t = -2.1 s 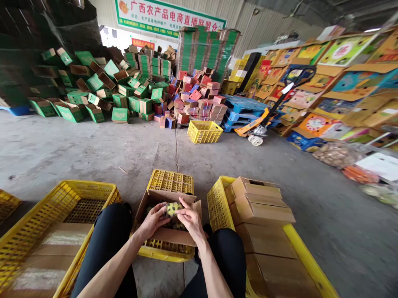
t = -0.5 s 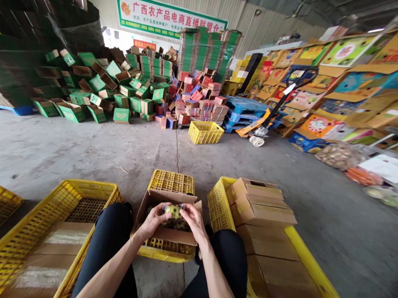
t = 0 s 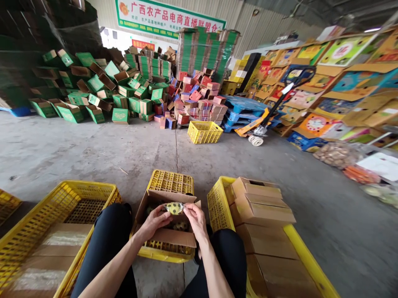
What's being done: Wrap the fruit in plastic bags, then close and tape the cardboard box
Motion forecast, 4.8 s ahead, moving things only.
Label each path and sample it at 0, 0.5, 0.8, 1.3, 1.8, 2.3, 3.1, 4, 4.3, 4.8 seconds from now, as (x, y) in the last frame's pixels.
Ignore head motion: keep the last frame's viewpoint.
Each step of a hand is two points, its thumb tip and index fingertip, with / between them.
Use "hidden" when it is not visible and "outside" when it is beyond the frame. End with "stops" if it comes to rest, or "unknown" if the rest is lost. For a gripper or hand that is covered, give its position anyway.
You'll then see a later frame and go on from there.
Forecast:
left hand: (169, 212)/(169, 205) (165, 205)/(167, 200) (167, 209)/(168, 201) (168, 210)/(168, 203) (171, 216)/(167, 201) (170, 212)/(171, 209) (161, 200)/(172, 207) (165, 205)/(169, 209) stops
right hand: (184, 207)/(184, 209) (180, 210)/(180, 210) (181, 210)/(182, 201) (177, 217)/(178, 203) (174, 216)/(174, 205) (177, 212)/(175, 207) (184, 206)/(183, 210) (183, 208)/(181, 202) (184, 208)/(181, 202) (184, 207)/(180, 207)

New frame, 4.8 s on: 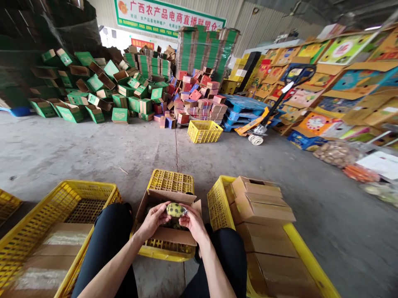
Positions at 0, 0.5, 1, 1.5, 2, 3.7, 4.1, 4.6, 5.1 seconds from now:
small yellow spotted fruit in clear plastic bag: hidden hidden hidden hidden hidden (163, 218) (168, 217) (175, 211) (176, 211)
left hand: (166, 204)/(170, 202) (167, 206)/(166, 210) (166, 204)/(167, 210) (170, 211)/(173, 206) (174, 219)/(177, 210) (161, 212)/(163, 206) (161, 211)/(163, 203) (172, 219)/(173, 203) (168, 208)/(171, 200)
right hand: (184, 206)/(180, 206) (181, 206)/(178, 212) (183, 209)/(182, 209) (181, 208)/(175, 206) (182, 207)/(173, 214) (171, 224)/(171, 229) (175, 217)/(172, 222) (186, 207)/(184, 207) (184, 208)/(183, 209)

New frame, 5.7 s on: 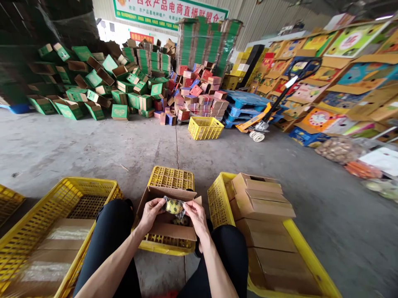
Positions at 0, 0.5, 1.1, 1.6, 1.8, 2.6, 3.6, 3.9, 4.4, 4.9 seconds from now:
right hand: (184, 204)/(184, 207) (182, 204)/(183, 207) (183, 205)/(182, 205) (185, 204)/(184, 203) (185, 204)/(187, 197) (183, 205)/(182, 203) (188, 201)/(187, 204) (188, 201)/(188, 204) (184, 204)/(184, 206) (187, 202)/(186, 204)

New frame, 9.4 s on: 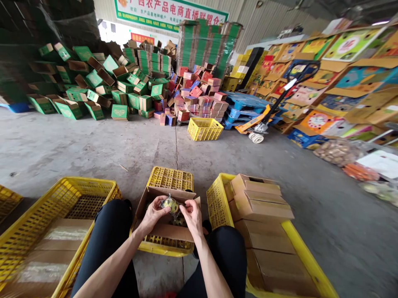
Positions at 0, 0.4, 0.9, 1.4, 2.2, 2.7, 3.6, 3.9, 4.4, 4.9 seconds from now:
right hand: (180, 206)/(183, 204) (175, 210)/(176, 204) (175, 212)/(178, 202) (179, 208)/(179, 199) (183, 205)/(183, 198) (184, 204)/(182, 198) (175, 210)/(176, 214) (183, 202)/(178, 204) (184, 205)/(184, 201) (183, 206)/(183, 203)

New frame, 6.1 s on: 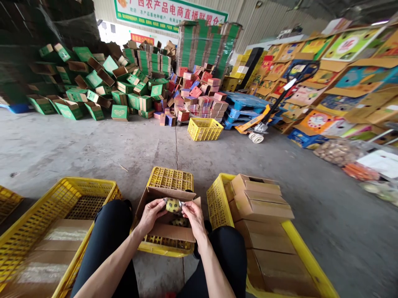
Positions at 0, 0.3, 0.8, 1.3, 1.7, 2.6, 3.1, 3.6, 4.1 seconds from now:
left hand: (164, 201)/(167, 199) (164, 201)/(166, 199) (163, 200)/(164, 198) (163, 200)/(162, 202) (165, 204)/(162, 194) (166, 204)/(165, 196) (167, 204)/(165, 193) (168, 211)/(166, 194) (169, 208)/(169, 201)

